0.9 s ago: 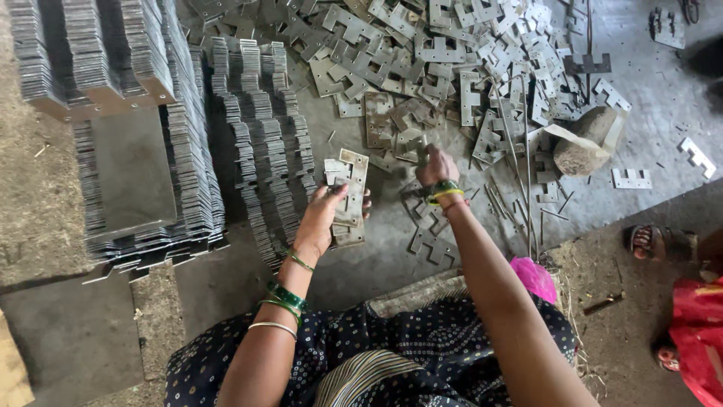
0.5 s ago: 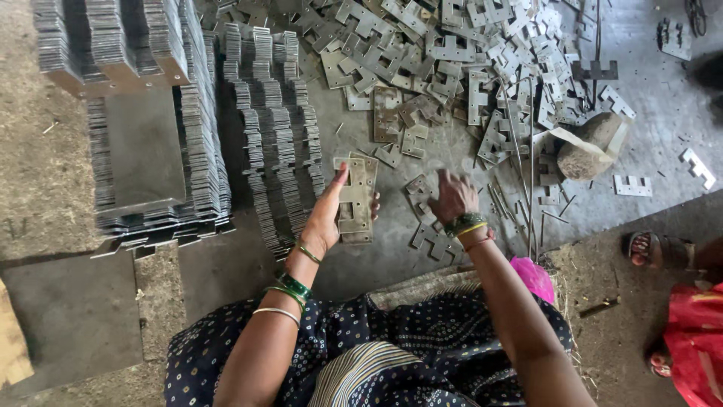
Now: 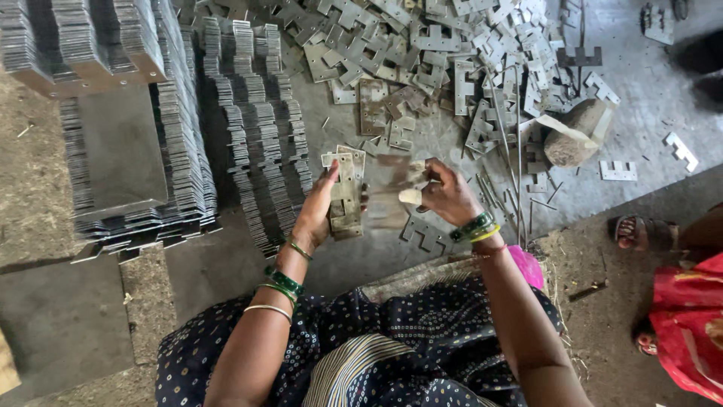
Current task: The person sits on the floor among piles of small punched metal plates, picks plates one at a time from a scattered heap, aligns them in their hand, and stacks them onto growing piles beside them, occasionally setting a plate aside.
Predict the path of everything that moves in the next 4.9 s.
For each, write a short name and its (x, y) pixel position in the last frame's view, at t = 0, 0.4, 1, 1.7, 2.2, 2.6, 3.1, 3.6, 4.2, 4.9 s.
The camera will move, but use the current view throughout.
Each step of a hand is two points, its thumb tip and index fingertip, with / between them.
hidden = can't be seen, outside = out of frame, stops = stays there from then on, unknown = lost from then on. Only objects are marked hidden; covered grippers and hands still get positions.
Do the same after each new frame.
bunch of notched metal plates: (345, 194) (349, 197) (337, 195) (335, 195) (336, 193) (330, 189) (334, 187) (343, 191) (342, 190) (337, 187)
rusty rectangular metal plate: (373, 107) (373, 107) (373, 107) (373, 107) (374, 107) (385, 195) stops
rusty E-shaped metal plate: (404, 101) (404, 101) (404, 101) (404, 101) (404, 101) (404, 101) (404, 101) (404, 101) (402, 131) hidden
olive-grey notched metal plate: (401, 132) (401, 132) (401, 132) (401, 132) (398, 151) (396, 165) (393, 162) (376, 182) hidden hidden
left hand: (333, 164)/(354, 169) (332, 160)/(360, 172) (317, 159)/(344, 171) (315, 162)/(339, 169) (315, 161)/(337, 166) (310, 157)/(334, 164) (318, 156)/(338, 164) (323, 154)/(352, 165) (334, 158)/(345, 161) (314, 154)/(347, 171)
right hand: (419, 196)/(421, 178) (433, 240)/(436, 216) (428, 192)/(439, 173) (400, 146)/(411, 120) (366, 126)/(377, 92) (398, 155)/(406, 139) (390, 167)/(400, 162) (399, 186)/(395, 163) (405, 156)/(403, 137) (410, 175)/(417, 159)

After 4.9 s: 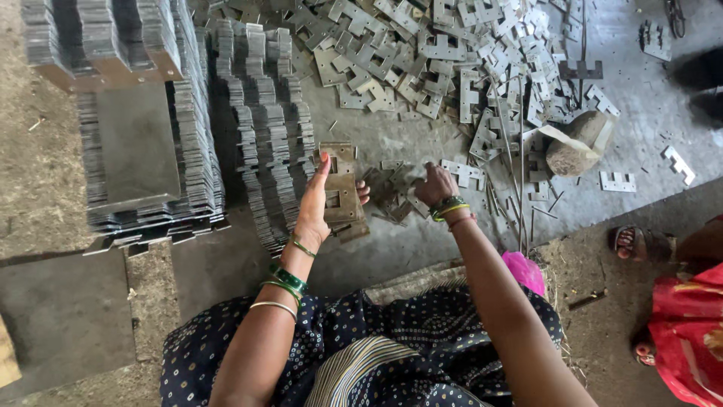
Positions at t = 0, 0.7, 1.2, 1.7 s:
right hand: (412, 181)/(420, 165) (395, 169)/(392, 151) (393, 192)/(397, 184) (389, 189)/(411, 165)

